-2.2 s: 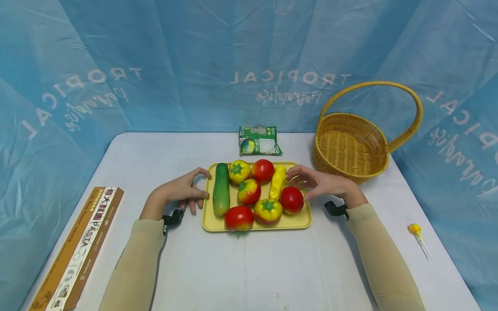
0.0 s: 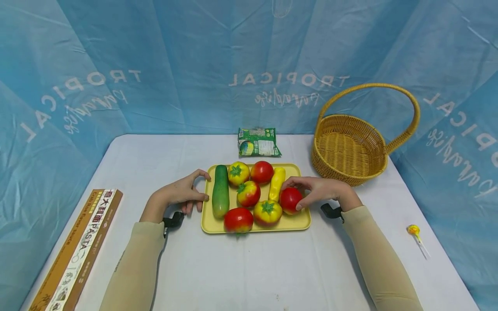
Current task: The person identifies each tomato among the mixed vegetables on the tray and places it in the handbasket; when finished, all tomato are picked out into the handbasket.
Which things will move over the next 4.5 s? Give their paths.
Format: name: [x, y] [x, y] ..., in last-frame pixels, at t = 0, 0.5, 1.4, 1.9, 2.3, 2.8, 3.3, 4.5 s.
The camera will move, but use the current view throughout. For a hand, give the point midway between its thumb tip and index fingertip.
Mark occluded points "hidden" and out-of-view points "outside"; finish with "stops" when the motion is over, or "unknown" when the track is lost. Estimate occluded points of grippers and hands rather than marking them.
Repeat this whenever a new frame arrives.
red and yellow tomato: [291, 200] [292, 197] [297, 181] [329, 147] [339, 141] [336, 146] [330, 153] [330, 153]
right hand: [283, 198] [283, 196] [291, 180] [322, 146] [334, 136] [330, 141] [331, 141] [291, 134]

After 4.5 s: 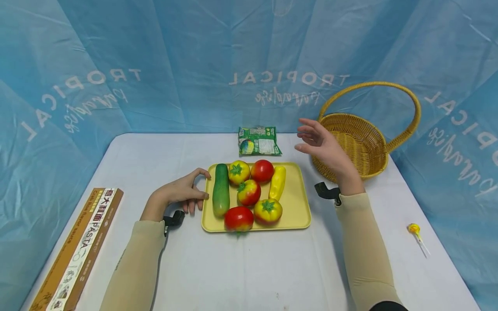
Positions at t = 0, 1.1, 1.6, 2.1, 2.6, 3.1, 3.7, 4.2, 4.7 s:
red and yellow tomato: [262, 170] [262, 170] [263, 171] [263, 171] [262, 171] [261, 170] [271, 157] [299, 143] [333, 139]
right hand: [292, 133] [258, 160] [256, 165] [254, 168] [254, 168] [254, 168] [265, 154] [295, 141] [330, 135]

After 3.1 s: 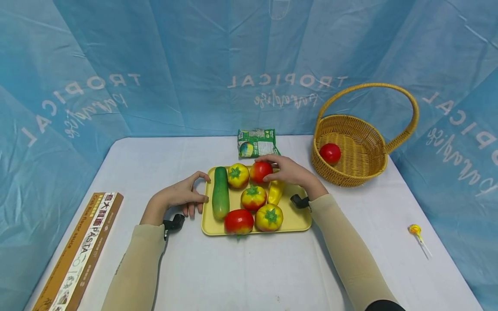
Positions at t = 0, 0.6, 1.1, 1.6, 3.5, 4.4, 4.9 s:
red and yellow tomato: [261, 172] [270, 159] [297, 145] [332, 140] [351, 164] stops
right hand: [254, 170] [264, 156] [294, 143] [329, 136] [344, 138] [305, 139] [273, 157]

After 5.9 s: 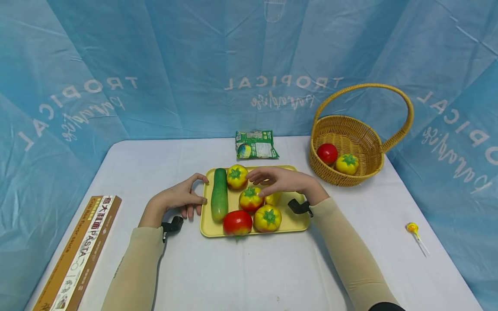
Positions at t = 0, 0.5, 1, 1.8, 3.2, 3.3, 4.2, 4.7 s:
red and yellow tomato: [251, 199] [251, 199] [251, 200] [251, 199] [298, 156] [307, 152] [331, 151] [334, 153]
right hand: [247, 186] [245, 192] [243, 195] [241, 197] [290, 153] [300, 149] [322, 145] [325, 146]

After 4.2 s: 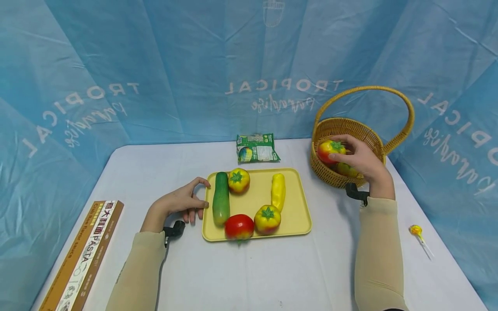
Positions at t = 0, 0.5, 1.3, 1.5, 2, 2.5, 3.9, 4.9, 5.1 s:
red and yellow tomato: [331, 153] [335, 155] [335, 157] [337, 164] stops
right hand: [323, 147] [326, 148] [326, 148] [328, 146] [327, 142] [307, 141] [234, 172] [231, 176] [231, 177]

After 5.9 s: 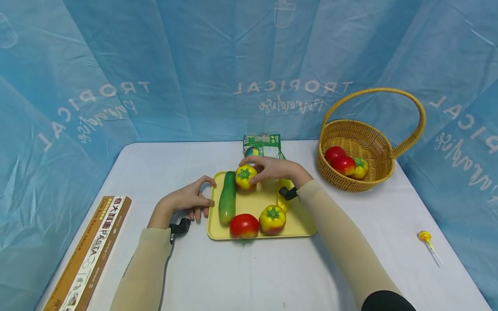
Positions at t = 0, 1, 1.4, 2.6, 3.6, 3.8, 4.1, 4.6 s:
red and yellow tomato: [247, 177] [287, 160] [309, 154] [344, 147] [336, 156] stops
right hand: [239, 174] [281, 157] [304, 151] [339, 143] [349, 140] [348, 136] [338, 136] [287, 178]

